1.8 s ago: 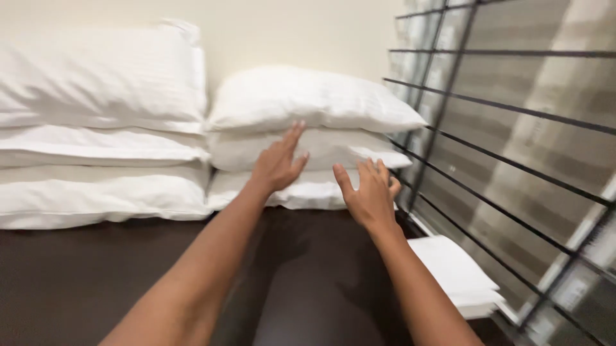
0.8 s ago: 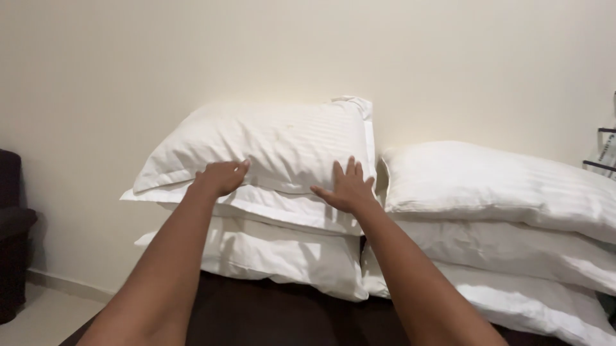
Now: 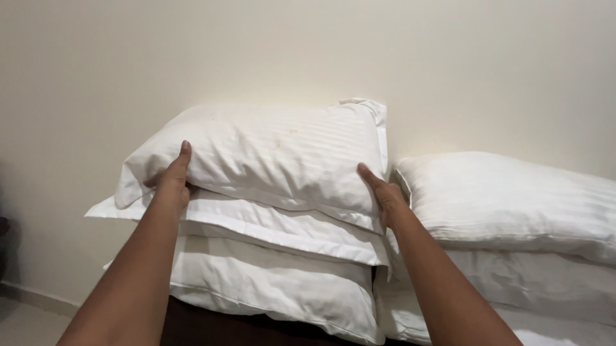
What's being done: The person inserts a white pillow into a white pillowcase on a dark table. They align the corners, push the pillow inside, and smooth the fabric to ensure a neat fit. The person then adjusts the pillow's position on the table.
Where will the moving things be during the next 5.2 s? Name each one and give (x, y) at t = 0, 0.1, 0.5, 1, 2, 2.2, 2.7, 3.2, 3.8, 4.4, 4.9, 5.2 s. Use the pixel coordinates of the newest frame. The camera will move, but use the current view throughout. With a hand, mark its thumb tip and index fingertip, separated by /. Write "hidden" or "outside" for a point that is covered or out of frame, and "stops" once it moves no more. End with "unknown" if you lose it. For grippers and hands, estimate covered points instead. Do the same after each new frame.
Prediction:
white pillow: (265, 159) (268, 159) (271, 151) (289, 224) outside outside outside outside outside outside outside outside
white striped pillowcase: (265, 159) (268, 159) (271, 151) (289, 224) outside outside outside outside outside outside outside outside
left hand: (189, 144)/(148, 186) (190, 145)/(165, 172) (181, 158)/(142, 161) (85, 193)/(134, 196) outside outside outside outside (265, 332)/(263, 319) (234, 341)/outside outside outside
right hand: (360, 170)/(373, 191) (355, 179)/(366, 187) (354, 177)/(359, 169) (397, 251)/(398, 233) outside outside outside outside outside outside outside outside

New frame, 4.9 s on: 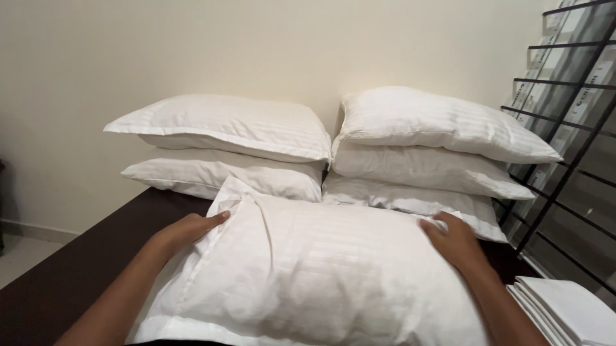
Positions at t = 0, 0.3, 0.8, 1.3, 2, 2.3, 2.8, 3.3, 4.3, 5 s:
left hand: (228, 217)/(219, 237) (227, 219)/(225, 233) (200, 255)/(177, 258) (199, 269)/(175, 289) (180, 274)/(172, 280) (177, 282)/(172, 281) (156, 308)/(150, 302) (154, 305)/(159, 299) (153, 298)/(157, 283) (164, 307)/(156, 292)
right hand: (423, 224)/(433, 219) (330, 216)/(334, 202) (211, 241)/(217, 216) (199, 246)/(207, 224) (188, 278)/(178, 277) (182, 293)/(175, 276) (180, 278)/(175, 273) (159, 324)/(158, 293) (168, 316)/(170, 289) (169, 282)/(177, 276)

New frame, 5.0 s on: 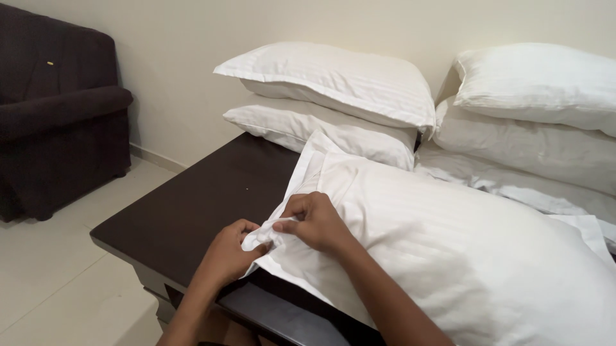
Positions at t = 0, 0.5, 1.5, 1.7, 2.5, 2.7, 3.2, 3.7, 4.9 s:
white pillow: (433, 255) (424, 255) (415, 245) (412, 240) (417, 237) (420, 239) stops
white striped pillowcase: (433, 255) (424, 255) (415, 245) (412, 240) (426, 238) (430, 240) (433, 240) (432, 240) (444, 241)
left hand: (268, 249)/(260, 233) (287, 222)/(276, 197) (319, 171)/(316, 163) (315, 176)/(319, 170) (322, 171)/(326, 169) (324, 167)/(331, 169) (327, 161)/(330, 165) (325, 160)/(330, 164) (328, 189)/(328, 177)
right hand: (277, 230)/(283, 225) (278, 232)/(282, 226) (338, 163)/(343, 159) (335, 165)/(342, 166) (336, 164)/(339, 168) (335, 165)/(335, 169) (336, 163)/(337, 162) (340, 166)/(340, 159) (356, 141)/(356, 143)

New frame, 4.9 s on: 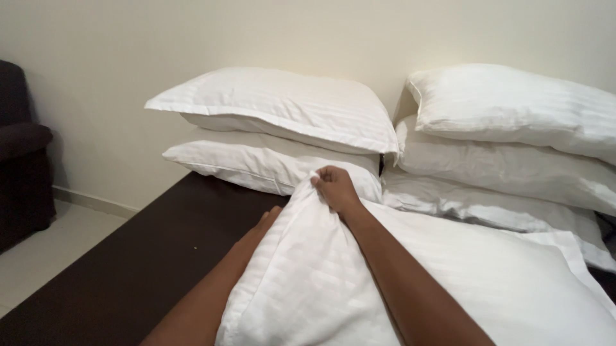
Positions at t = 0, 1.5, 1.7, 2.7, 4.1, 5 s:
white pillow: (395, 279) (378, 294) (380, 299) (371, 304) (368, 290) (383, 281)
white striped pillowcase: (414, 279) (388, 293) (395, 298) (414, 308) (426, 290) (434, 286)
left hand: (287, 232)/(286, 217) (230, 265)/(224, 288) (228, 262)/(221, 289) (225, 264)/(212, 291) (222, 287)/(230, 296) (281, 206)/(280, 218)
right hand: (312, 178)/(313, 179) (207, 335)/(217, 333) outside outside (278, 204)/(280, 200) (288, 208)/(293, 202)

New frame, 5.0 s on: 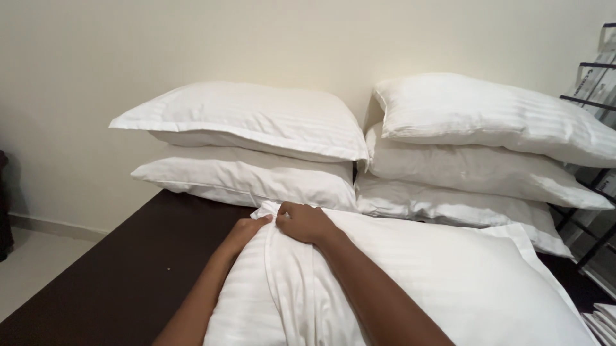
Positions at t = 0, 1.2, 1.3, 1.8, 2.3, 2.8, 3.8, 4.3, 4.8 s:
white pillow: (375, 284) (351, 279) (349, 278) (346, 277) (353, 281) (355, 277) (361, 286) (356, 286) (353, 291)
white striped pillowcase: (424, 284) (431, 280) (429, 278) (430, 277) (433, 282) (439, 282) (448, 307) (431, 306) (446, 311)
left hand: (269, 216)/(269, 229) (271, 204)/(276, 202) (270, 204)/(275, 201) (269, 208)/(273, 204) (269, 209)/(271, 207) (268, 207)/(269, 210) (242, 293)/(237, 292) (228, 285)/(223, 264) (227, 288)/(218, 264)
right hand: (278, 218)/(282, 212) (307, 195)/(287, 185) (300, 199)/(288, 202) (332, 210)/(336, 213) (347, 215)/(326, 212) (308, 257)/(312, 227) (307, 260)/(307, 232) (246, 332)/(266, 258) (309, 322)/(302, 271)

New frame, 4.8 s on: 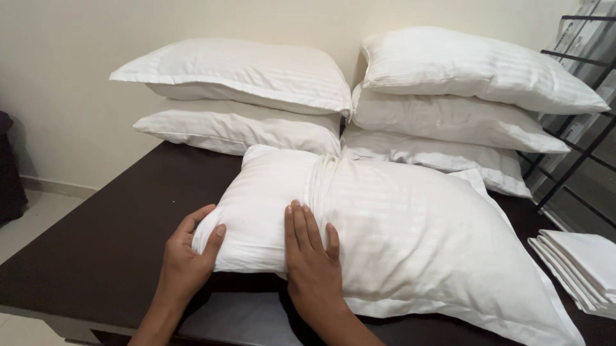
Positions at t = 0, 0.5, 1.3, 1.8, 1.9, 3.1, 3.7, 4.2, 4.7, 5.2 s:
white pillow: (342, 229) (335, 227) (311, 234) (307, 243) (308, 240) (310, 241) (308, 240) (303, 243) (299, 236) (303, 231)
white striped pillowcase: (424, 240) (433, 239) (432, 249) (435, 247) (436, 247) (438, 249) (431, 249) (431, 260) (434, 261) (432, 255)
left hand: (225, 226)/(217, 208) (221, 226)/(216, 213) (247, 167)/(238, 182) (254, 176)/(253, 189) (254, 181)/(252, 189) (253, 176)/(254, 177) (251, 178)/(251, 182) (249, 176)/(249, 182) (228, 197)/(225, 215) (238, 232)/(222, 240)
right hand: (301, 255)/(293, 209) (320, 263)/(311, 212) (270, 176)/(295, 176) (278, 167)/(299, 175) (281, 169)/(298, 176) (330, 191)/(320, 190) (332, 183)/(315, 182) (301, 239)/(317, 198) (304, 226)/(319, 192) (270, 280)/(281, 224)

